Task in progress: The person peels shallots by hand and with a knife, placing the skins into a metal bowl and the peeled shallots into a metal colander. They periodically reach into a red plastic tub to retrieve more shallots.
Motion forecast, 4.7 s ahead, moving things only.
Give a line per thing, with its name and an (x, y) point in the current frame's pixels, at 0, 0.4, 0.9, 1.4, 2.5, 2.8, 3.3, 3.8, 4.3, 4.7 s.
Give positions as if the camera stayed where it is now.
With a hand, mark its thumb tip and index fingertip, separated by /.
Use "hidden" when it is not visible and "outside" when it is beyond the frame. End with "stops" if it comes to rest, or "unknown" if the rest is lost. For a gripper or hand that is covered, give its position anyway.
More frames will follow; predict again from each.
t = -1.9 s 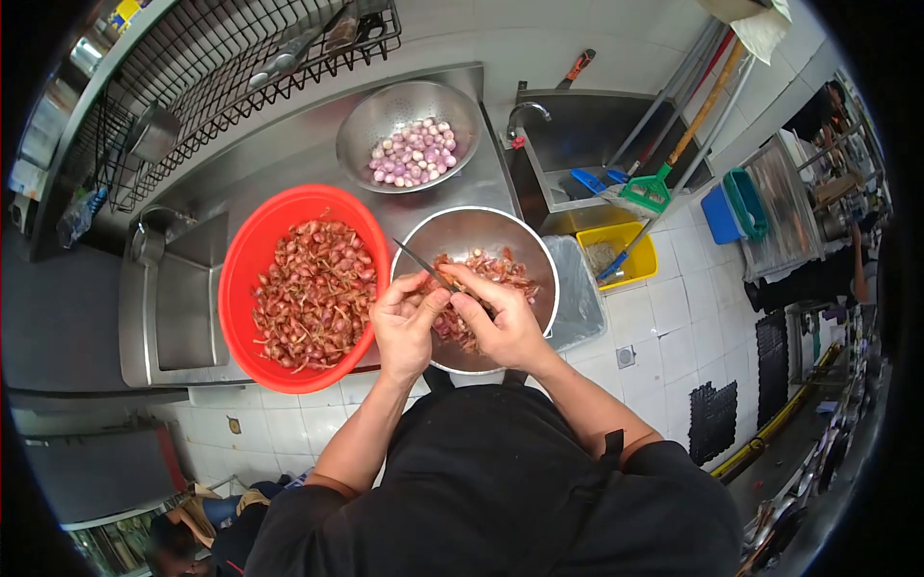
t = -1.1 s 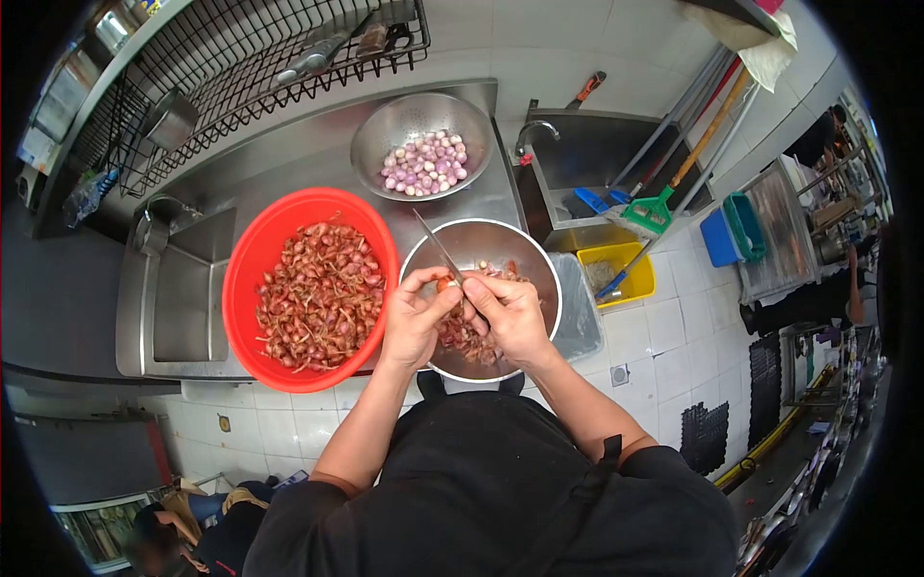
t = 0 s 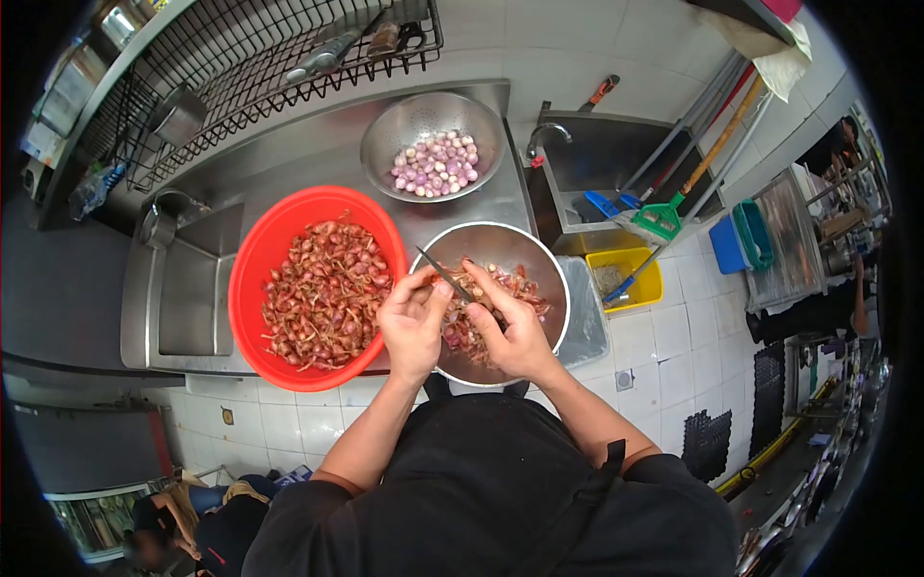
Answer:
black-handled paring knife: (462, 290) (465, 273) (484, 266) (484, 293) (450, 298) (473, 271) (467, 297) (480, 272) (451, 306) (470, 272)
left hand: (442, 283)/(434, 262) (447, 282)/(438, 257) (429, 275)/(439, 254) (430, 277)/(438, 255) (431, 290)/(439, 269) (429, 296)/(441, 270) (438, 307)/(441, 275) (434, 298)/(436, 268) (439, 299)/(431, 273) (436, 276)/(436, 254)
right hand: (472, 306)/(469, 265) (476, 289)/(468, 265) (493, 273)/(481, 256) (482, 308)/(478, 275) (470, 319)/(460, 281) (487, 298)/(477, 270) (478, 314)/(466, 283) (488, 288)/(478, 266) (465, 318)/(458, 276) (472, 280)/(462, 246)

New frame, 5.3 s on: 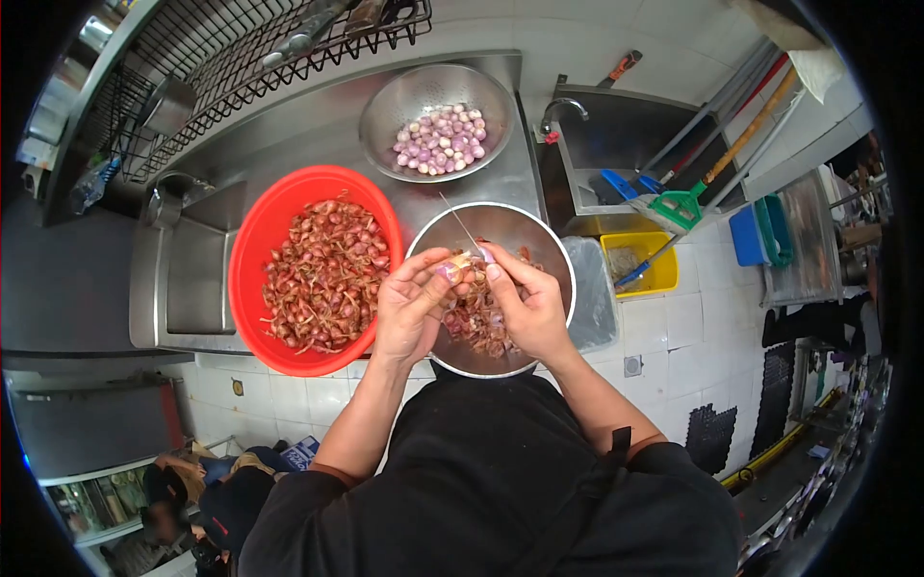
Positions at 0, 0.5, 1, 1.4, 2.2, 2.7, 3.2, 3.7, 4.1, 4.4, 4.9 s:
black-handled paring knife: (484, 257) (492, 304) (493, 290) (505, 259) (489, 288) (494, 291) (454, 290) (472, 279) (478, 283) (503, 274) (462, 292)
small shallot: (450, 271) (469, 297) (475, 295) (433, 262) hidden hidden hidden hidden hidden hidden hidden
small shallot: hidden hidden hidden hidden hidden (298, 247) (442, 292) (451, 280) (458, 279) (435, 264) (442, 277)
left hand: (440, 270)/(446, 248) (474, 303)/(456, 282) (456, 300)/(459, 272) (427, 263)/(429, 244) (312, 260)/(305, 245) (309, 243)/(302, 237) (443, 294)/(436, 277) (447, 285)/(438, 263) (460, 285)/(460, 265) (422, 264)/(435, 246) (440, 272)/(435, 255)
right hand: (489, 268)/(479, 243) (507, 314)/(492, 277) (513, 305)/(495, 283) (516, 268)/(509, 253) (487, 297)/(487, 286) (488, 305)/(483, 290) (466, 304)/(463, 265) (486, 286)/(468, 274) (492, 279)/(476, 296) (511, 266)/(493, 279) (468, 303)/(473, 262)

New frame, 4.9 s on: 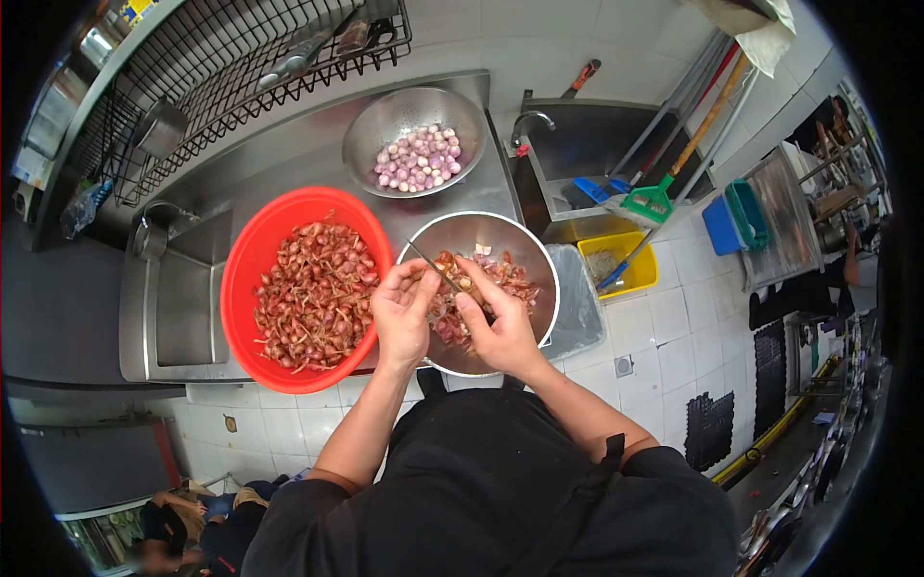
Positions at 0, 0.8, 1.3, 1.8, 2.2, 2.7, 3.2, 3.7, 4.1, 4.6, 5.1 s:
black-handled paring knife: (453, 286) (456, 263) (481, 284) (442, 283) (438, 281) (450, 253) (447, 282) (438, 286) (447, 265) (475, 250) (437, 288)
small shallot: (433, 276) (434, 262) (416, 262) (419, 256) (421, 260) (420, 263) (420, 267) (422, 273) stops
left hand: (432, 270)/(425, 256) (414, 256)/(429, 247) (396, 256)/(411, 241) (410, 260)/(415, 243) (415, 265)/(416, 250) (414, 265)/(417, 247) (419, 276)/(412, 254) (428, 282)/(418, 262) (419, 283)/(427, 257) (413, 275)/(419, 248) (422, 279)/(417, 262)
right hand: (460, 295)/(461, 257) (465, 267)/(447, 259) (489, 285)/(491, 271) (451, 293)/(455, 271) (451, 289)/(451, 250) (463, 267)/(452, 244) (450, 287)/(436, 261) (453, 301)/(442, 265) (463, 285)/(447, 268) (480, 263)/(473, 246) (452, 304)/(444, 268)

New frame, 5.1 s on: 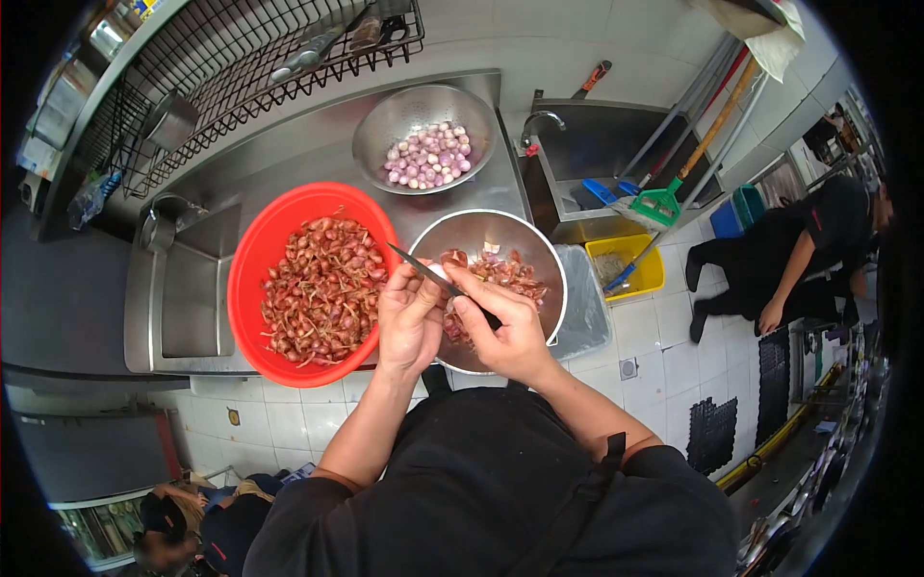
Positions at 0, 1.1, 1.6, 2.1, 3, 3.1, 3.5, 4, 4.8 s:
black-handled paring knife: (446, 284) (449, 279) (475, 276) (463, 275) (491, 284) (493, 288) (519, 270) (492, 286) (471, 291)
small shallot: (436, 274) (432, 277) (431, 275) (442, 280) (407, 249) (386, 163) hidden hidden hidden
left hand: (431, 275)/(427, 258) (431, 280)/(420, 262) (424, 279)/(427, 250) (441, 287)/(431, 261) (381, 238)/(405, 229) (366, 156)/(387, 153) (462, 280)/(451, 283) (370, 276)/(373, 266) (379, 258)/(368, 239)
right hand: (461, 300)/(454, 264) (461, 293)/(450, 262) (479, 277)/(468, 250) (475, 283)/(458, 259) (498, 285)/(498, 283) (498, 294)/(502, 302) (522, 280)/(523, 277) (487, 291)/(495, 293) (473, 296)/(469, 267)

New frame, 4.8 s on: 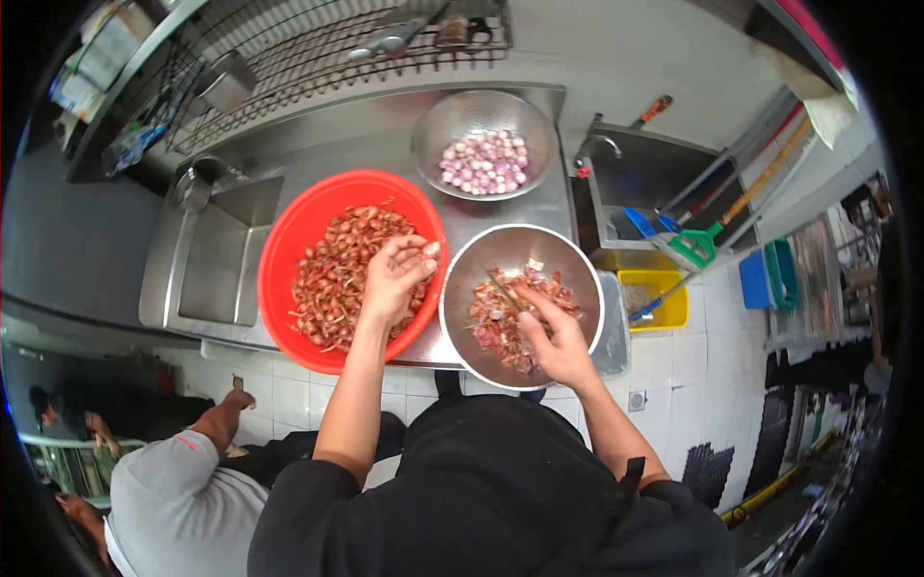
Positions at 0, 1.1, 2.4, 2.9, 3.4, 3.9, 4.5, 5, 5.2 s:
black-handled paring knife: (520, 307) (540, 285) (504, 287) (528, 279) (529, 298) (509, 298) (501, 299) (489, 280) (460, 316)
small shallot: (429, 251) (494, 280) (498, 294) (488, 276) (483, 276) (497, 282) (488, 280) (456, 289) (446, 301)
left hand: (430, 259)/(421, 238) (478, 282)/(481, 253) (498, 302)/(490, 279) (473, 277)/(486, 256) (473, 278)/(486, 257) (488, 284)/(498, 264) (485, 291)/(488, 265) (445, 297)/(453, 267) (442, 308)/(440, 278)
right hand: (521, 313)/(520, 284) (550, 287)/(534, 271) (513, 298)/(511, 270) (539, 278)/(521, 290) (527, 309)/(523, 288) (523, 310)/(524, 286) (513, 314)/(509, 275) (503, 293)/(492, 269) (476, 321)/(462, 286)

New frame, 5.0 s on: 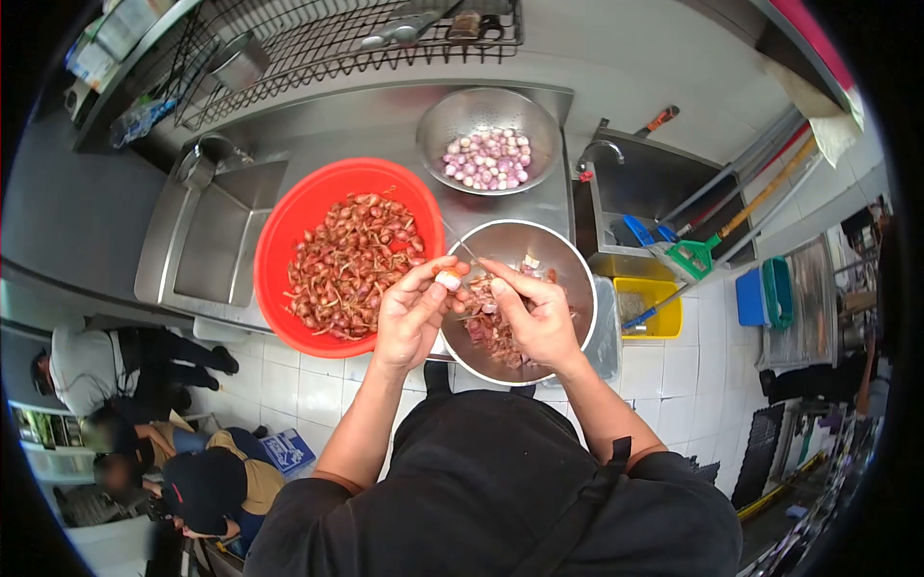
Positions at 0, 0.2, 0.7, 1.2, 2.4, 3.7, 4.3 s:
black-handled paring knife: (484, 268) (452, 301) (481, 296) (511, 296) (536, 322) (509, 298) (561, 285)
small shallot: (450, 276) (440, 286) (456, 290) (493, 287) (512, 312) (467, 308) (481, 291)
left hand: (438, 282)/(448, 253) (435, 293)/(435, 264) (452, 295)/(455, 273) (488, 291)/(491, 268) (511, 313)/(514, 297) (459, 314)/(459, 281) (478, 299)/(481, 273)
right hand: (496, 282)/(487, 258) (467, 307)/(456, 272) (480, 304)/(470, 275) (518, 305)/(512, 269) (548, 329)/(536, 296) (510, 308)/(511, 286) (555, 279)/(554, 260)

